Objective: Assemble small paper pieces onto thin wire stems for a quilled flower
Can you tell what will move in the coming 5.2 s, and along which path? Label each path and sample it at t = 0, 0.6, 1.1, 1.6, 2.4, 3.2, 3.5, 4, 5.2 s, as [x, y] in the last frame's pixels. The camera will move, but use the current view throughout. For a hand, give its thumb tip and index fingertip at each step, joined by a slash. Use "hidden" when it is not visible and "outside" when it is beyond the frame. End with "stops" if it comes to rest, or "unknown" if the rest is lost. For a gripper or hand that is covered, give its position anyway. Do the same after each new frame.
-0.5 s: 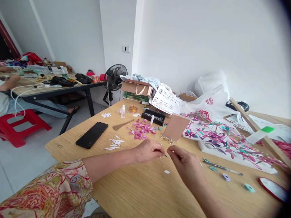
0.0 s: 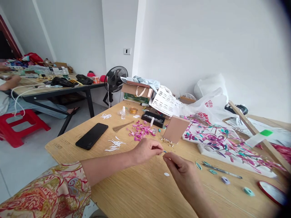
small teal and white paper piece on wire: [164, 151] [166, 151] [168, 150] [171, 156] [168, 151] [167, 151] [171, 161] [166, 148] [163, 148]
left hand: [163, 152]/[165, 154] [166, 152]/[167, 154] [168, 151]/[168, 152] [172, 156]/[171, 157] [168, 151]/[168, 153] [165, 152]/[167, 155] [171, 161]/[171, 163] [166, 148]/[166, 150] [162, 148]/[163, 150]
right hand: [165, 158]/[164, 164] [168, 160]/[167, 166] [168, 158]/[166, 163] [172, 153]/[171, 159] [168, 155]/[166, 161] [166, 158]/[166, 165] [172, 154]/[172, 161] [165, 149]/[166, 154] [162, 151]/[162, 153]

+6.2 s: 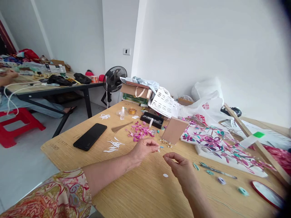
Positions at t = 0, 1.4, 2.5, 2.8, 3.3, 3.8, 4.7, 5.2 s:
small teal and white paper piece on wire: [161, 148] [160, 146] [159, 148] [159, 148] [158, 149] [156, 151] [163, 166] [161, 152]
left hand: [161, 148]/[160, 148] [160, 145]/[158, 147] [160, 149]/[161, 151] [160, 149]/[160, 150] [156, 149]/[158, 151] [156, 155]/[159, 157] [161, 165]/[163, 166] [160, 152]/[161, 155]
right hand: [164, 156]/[164, 159] [162, 148]/[164, 153] unknown

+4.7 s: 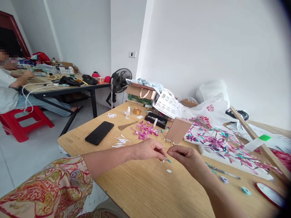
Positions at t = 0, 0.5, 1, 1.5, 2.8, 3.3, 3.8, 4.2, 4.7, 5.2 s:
small teal and white paper piece on wire: [167, 160] [166, 149] [168, 146] [171, 155] [166, 144] [165, 145] [164, 146] [163, 146] [161, 145] [160, 147]
left hand: [166, 159]/[167, 160] [164, 148]/[165, 151] [166, 146]/[166, 147] [171, 156]/[171, 157] [165, 144]/[165, 146] [164, 145]/[165, 147] [163, 146]/[165, 148] [162, 147]/[164, 148] [158, 145]/[160, 148] [158, 146]/[161, 149]
right hand: [169, 151]/[169, 157] [166, 155]/[165, 162] [167, 152]/[165, 156] [172, 150]/[172, 156] [165, 147]/[166, 150] [165, 145]/[166, 147] [164, 146]/[166, 148] [164, 146]/[165, 149] [159, 149]/[160, 152] [157, 150]/[156, 151]

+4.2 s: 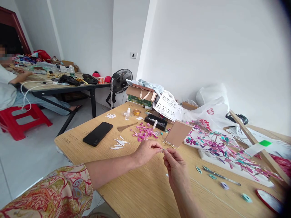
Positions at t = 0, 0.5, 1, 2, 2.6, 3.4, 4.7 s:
right hand: [164, 149]/[165, 152] [159, 152]/[160, 155] [157, 153]/[156, 155] [159, 155]/[159, 159] [163, 155]/[164, 160] [160, 157]/[159, 162] [162, 148]/[163, 150]

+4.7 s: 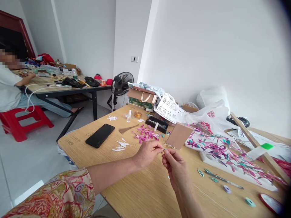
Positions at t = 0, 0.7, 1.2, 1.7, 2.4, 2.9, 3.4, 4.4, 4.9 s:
small teal and white paper piece on wire: [163, 149] [162, 150] [162, 150] [164, 158] [168, 156] [168, 159] [165, 151] [164, 155] [168, 167]
left hand: [163, 149]/[165, 152] [163, 150]/[164, 152] [160, 150]/[161, 152] [162, 156]/[163, 159] [166, 156]/[167, 158] [167, 157]/[168, 161] [163, 151]/[165, 155] [164, 155]/[165, 158] [164, 163]/[165, 167]
right hand: [164, 150]/[165, 152] [164, 151]/[164, 153] [160, 151]/[160, 155] [165, 152]/[166, 157] [168, 153]/[168, 158] [170, 153]/[168, 158] [160, 158]/[160, 164] [164, 160]/[164, 168] [176, 157]/[178, 166]

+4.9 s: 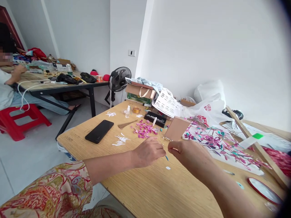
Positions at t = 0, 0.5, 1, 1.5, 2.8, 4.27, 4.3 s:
small teal and white paper piece on wire: [166, 157] [163, 143] [168, 149] [163, 146] [165, 145] [167, 153] [168, 154]
left hand: [163, 154]/[164, 158] [161, 143]/[162, 147] [167, 150]/[168, 150] [163, 147]/[164, 150] [163, 144]/[166, 146] [166, 150]/[167, 153] [166, 151]/[167, 154]
right hand: [173, 148]/[176, 156] [160, 152]/[158, 158] [168, 145]/[168, 150] [164, 151]/[162, 157] [162, 153]/[160, 159] [170, 151]/[168, 157] [171, 149]/[169, 155]

